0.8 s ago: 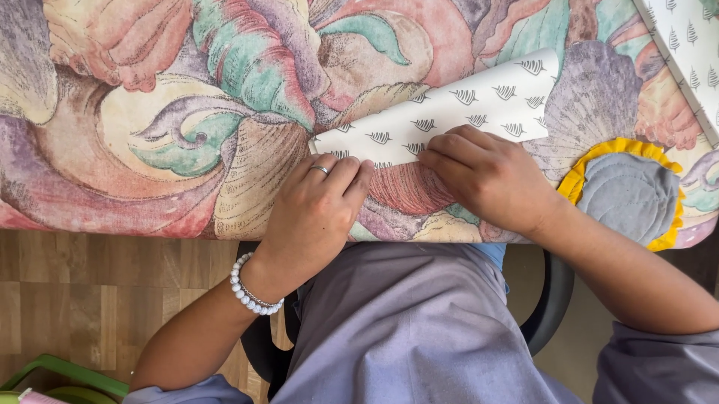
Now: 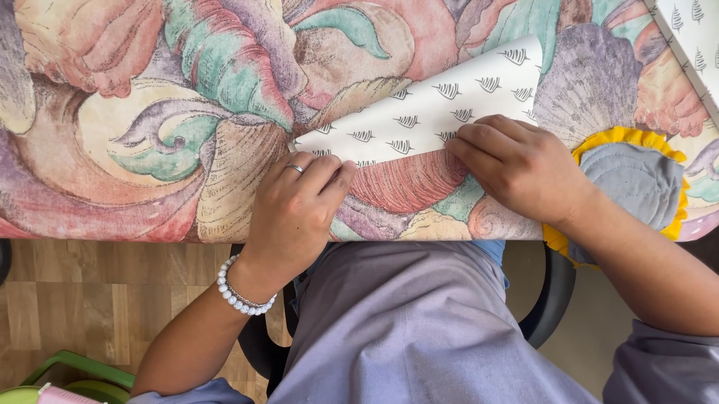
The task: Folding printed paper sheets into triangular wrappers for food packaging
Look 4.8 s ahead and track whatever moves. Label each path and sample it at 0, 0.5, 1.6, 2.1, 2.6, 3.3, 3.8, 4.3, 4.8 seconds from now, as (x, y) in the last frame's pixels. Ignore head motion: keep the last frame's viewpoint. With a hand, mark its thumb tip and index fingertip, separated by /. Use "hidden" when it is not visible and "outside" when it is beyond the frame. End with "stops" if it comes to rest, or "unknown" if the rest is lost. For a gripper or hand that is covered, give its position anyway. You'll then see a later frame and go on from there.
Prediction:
left hand: (339, 175)/(348, 168) (340, 176)/(352, 163) (322, 172)/(358, 138) (322, 172)/(359, 140) (320, 171)/(357, 140) (336, 165)/(361, 134) (313, 168)/(389, 135) (333, 172)/(379, 144) (356, 130)/(357, 77)
right hand: (464, 148)/(458, 146) (463, 149)/(462, 148) (459, 149)/(442, 145) (423, 157)/(422, 151) (451, 146)/(436, 144) (406, 131)/(382, 104) (527, 48)/(495, 41) (483, 141)/(459, 141) (376, 106)/(392, 72)

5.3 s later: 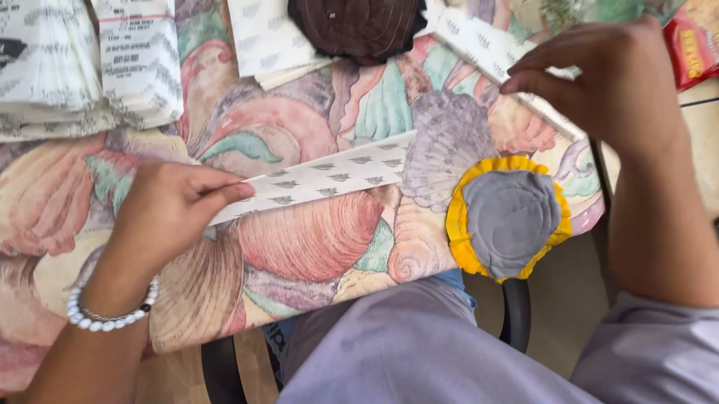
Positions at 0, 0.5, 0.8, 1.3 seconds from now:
white leaf-printed paper wrapper: (326, 176) (511, 101) (514, 70) (512, 79)
left hand: (250, 193)/(248, 181) (279, 83)/(279, 105) (280, 83)/(269, 41) (276, 69)/(279, 56)
right hand: (496, 85)/(515, 79) (544, 65)/(530, 76) (513, 50)/(522, 24) (509, 58)/(526, 57)

